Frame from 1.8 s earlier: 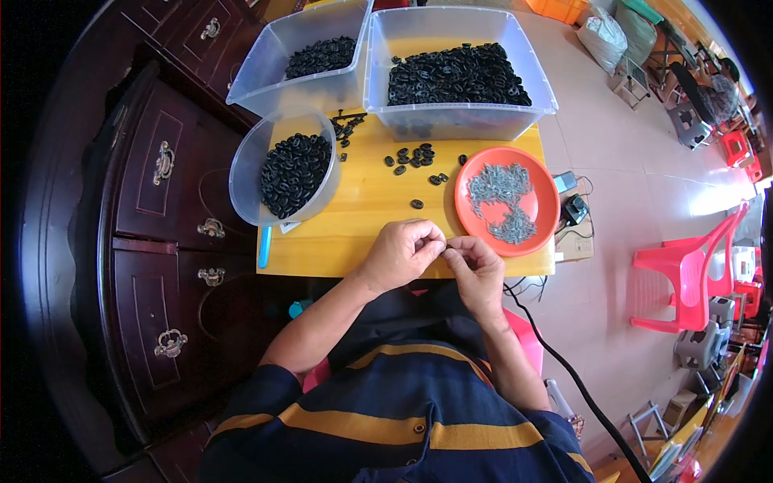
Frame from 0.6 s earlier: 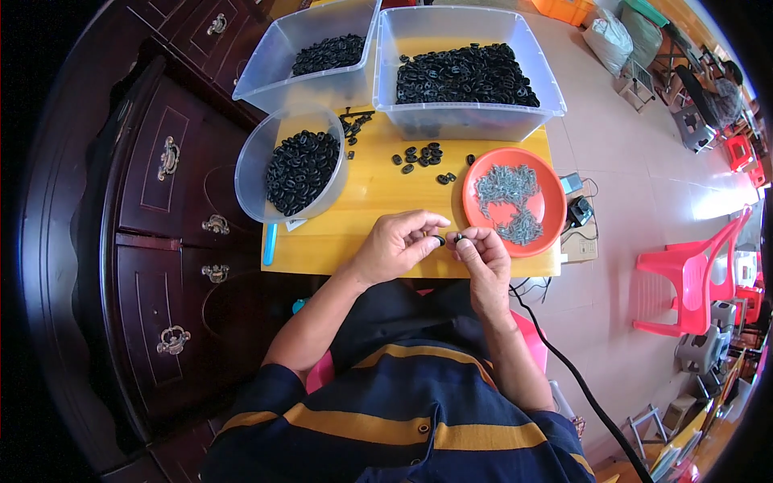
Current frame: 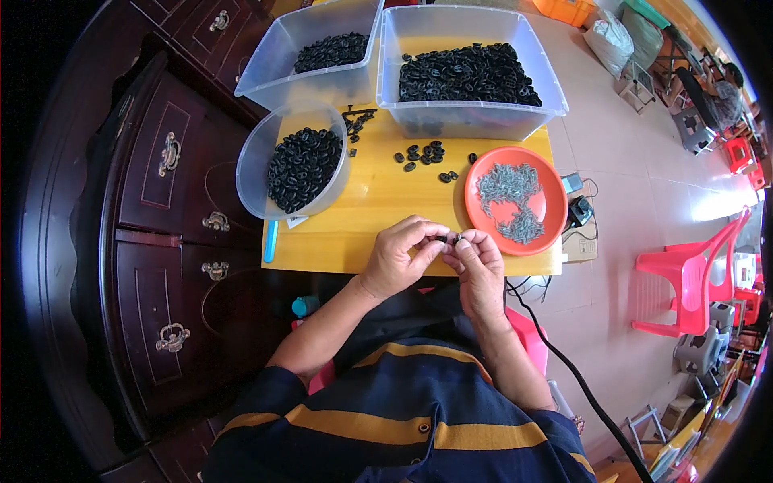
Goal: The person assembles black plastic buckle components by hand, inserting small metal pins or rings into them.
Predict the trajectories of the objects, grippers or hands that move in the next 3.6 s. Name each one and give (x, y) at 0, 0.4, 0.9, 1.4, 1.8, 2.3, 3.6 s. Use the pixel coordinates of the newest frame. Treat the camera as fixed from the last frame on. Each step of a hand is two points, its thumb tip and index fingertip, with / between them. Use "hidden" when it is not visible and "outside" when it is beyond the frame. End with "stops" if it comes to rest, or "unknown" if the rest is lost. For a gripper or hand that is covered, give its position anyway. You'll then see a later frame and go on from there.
left hand: (441, 242)/(444, 233) (430, 240)/(431, 223) (449, 252)/(453, 240) (462, 282)/(465, 275) (432, 238)/(442, 224) (442, 249)/(447, 230) (451, 249)/(457, 226)

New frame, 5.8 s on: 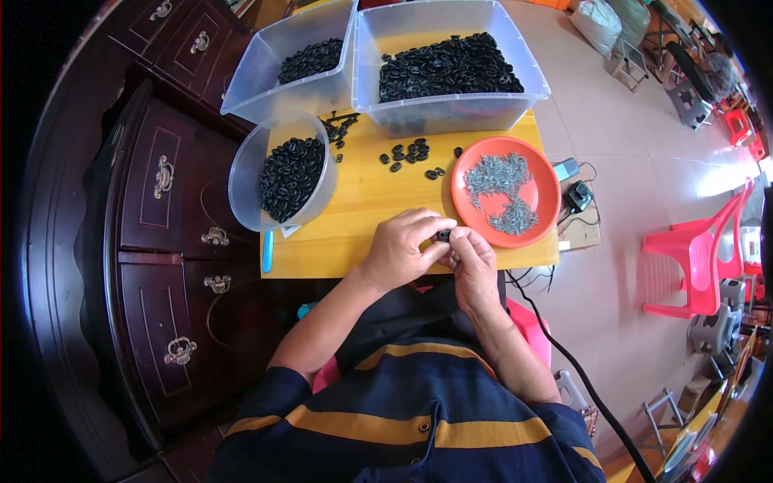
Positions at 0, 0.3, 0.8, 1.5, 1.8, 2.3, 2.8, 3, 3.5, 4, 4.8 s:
small black buckle insert with metal spring: (449, 234) (449, 235) hidden hidden hidden hidden hidden hidden hidden hidden (422, 233)
left hand: (449, 244)/(452, 227) (444, 240)/(447, 227) (445, 233)/(452, 222) (428, 233)/(435, 237) (429, 233)/(438, 236) (433, 234)/(441, 229) (440, 243)/(443, 235) (440, 247)/(443, 236) (435, 246)/(442, 238) (431, 236)/(435, 229) (415, 230)/(412, 241)

